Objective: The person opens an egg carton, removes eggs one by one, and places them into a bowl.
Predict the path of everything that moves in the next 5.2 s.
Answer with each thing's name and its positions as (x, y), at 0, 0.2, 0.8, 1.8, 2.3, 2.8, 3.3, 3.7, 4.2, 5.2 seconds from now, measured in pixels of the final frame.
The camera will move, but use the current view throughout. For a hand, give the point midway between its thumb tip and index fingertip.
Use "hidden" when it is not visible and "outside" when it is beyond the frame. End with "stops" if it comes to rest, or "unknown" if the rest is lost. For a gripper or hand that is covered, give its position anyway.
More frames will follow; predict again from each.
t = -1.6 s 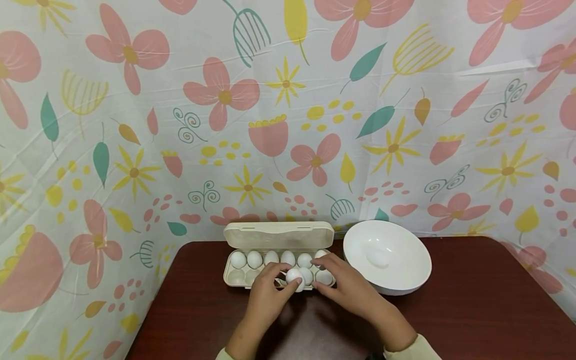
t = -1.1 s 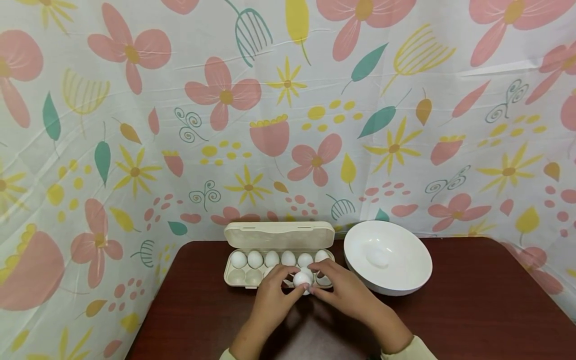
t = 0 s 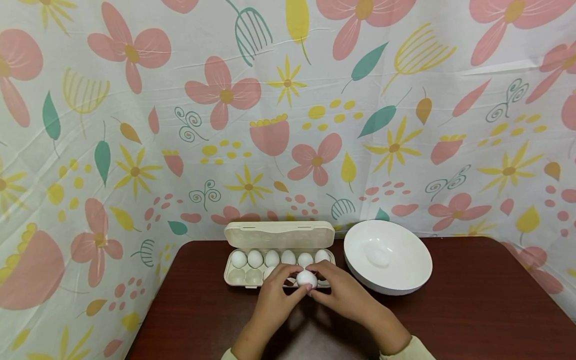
white egg: (307, 279) (308, 278) (320, 270) (351, 255) (358, 258) (362, 262) (366, 265) stops
left hand: (317, 279) (316, 276) (305, 270) (287, 268) (288, 270) stops
right hand: (315, 283) (316, 281) (329, 270) (360, 254) (367, 256) (371, 261) (372, 265) (372, 267) (373, 267) (377, 265)

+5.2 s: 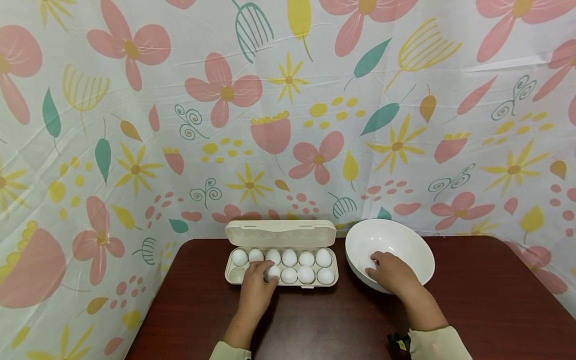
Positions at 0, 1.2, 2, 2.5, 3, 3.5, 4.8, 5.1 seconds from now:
white egg: (273, 273) (272, 271) (275, 265) (283, 268) (295, 274) (305, 281) (312, 281) (317, 276)
left hand: (285, 271) (283, 269) (284, 260) (295, 264) (307, 270) (316, 275) stops
right hand: (379, 264) (380, 262) (369, 249) (344, 261) (331, 273) (321, 282) (320, 283) (325, 277)

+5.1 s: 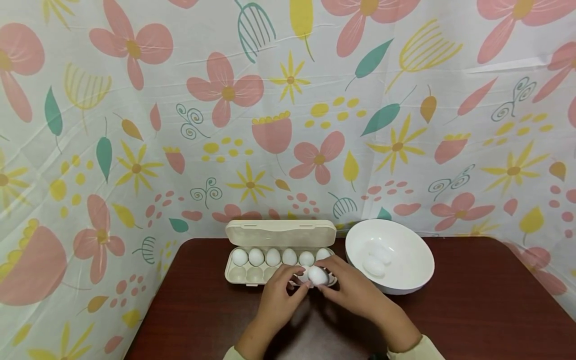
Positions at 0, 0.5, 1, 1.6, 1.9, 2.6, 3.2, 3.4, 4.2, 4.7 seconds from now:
white egg: (318, 276) (328, 266) (340, 259) (357, 253) (364, 256) (366, 264) stops
left hand: (318, 277) (304, 269) (296, 267) (298, 270) stops
right hand: (325, 277) (335, 266) (348, 257) (367, 251) (373, 254) (373, 265) stops

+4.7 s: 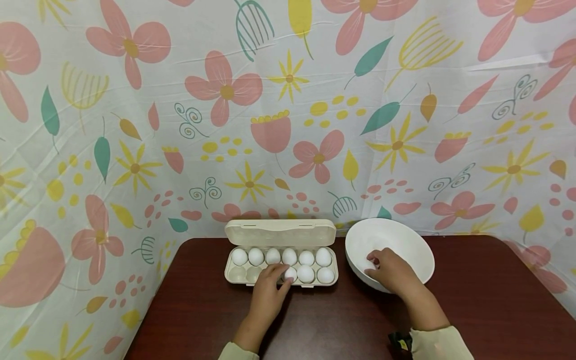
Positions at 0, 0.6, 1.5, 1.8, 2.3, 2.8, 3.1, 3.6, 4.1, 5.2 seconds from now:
white egg: (290, 274) (290, 274) (290, 273) (289, 271) (291, 267) (300, 272) (305, 275) (309, 278) (312, 281) (330, 268)
left hand: (301, 273) (301, 273) (299, 271) (299, 269) (301, 264) (309, 267) (314, 271) (319, 275) (322, 279) (317, 275)
right hand: (376, 267) (377, 267) (379, 262) (376, 252) (361, 248) (342, 260) (333, 270) (323, 280) (321, 282) (336, 268)

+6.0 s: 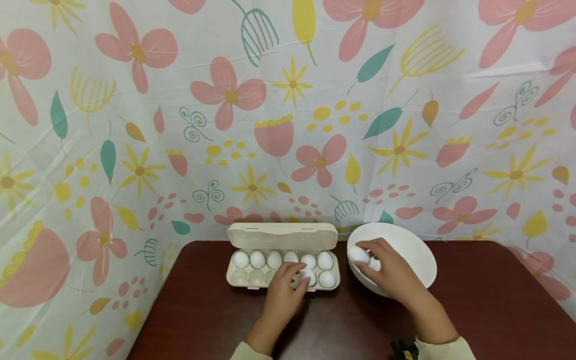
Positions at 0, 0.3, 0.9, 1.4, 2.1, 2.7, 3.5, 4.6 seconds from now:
white egg: (359, 256) (364, 257) (368, 266) (370, 268) (372, 269) (372, 270) stops
right hand: (365, 256) (370, 255) (374, 265) (375, 269) (377, 271) (380, 274) (383, 275) (382, 267)

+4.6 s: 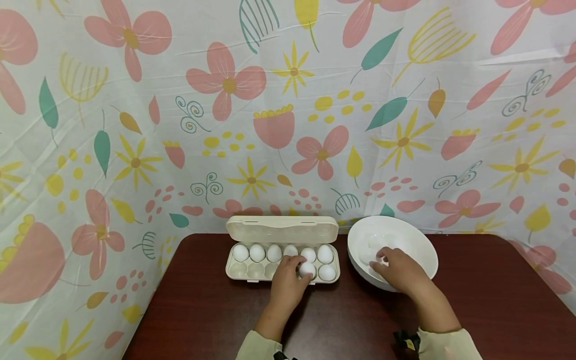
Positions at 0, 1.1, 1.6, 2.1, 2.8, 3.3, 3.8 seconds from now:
white egg: (307, 270) (308, 263) (316, 263) (321, 266) (327, 269) (330, 267) (348, 256)
left hand: (318, 269) (320, 261) (327, 261) (333, 264) (337, 266) (337, 265) (325, 257)
right hand: (383, 262) (369, 248) (352, 258) (343, 266) (336, 270) (338, 269) (356, 257)

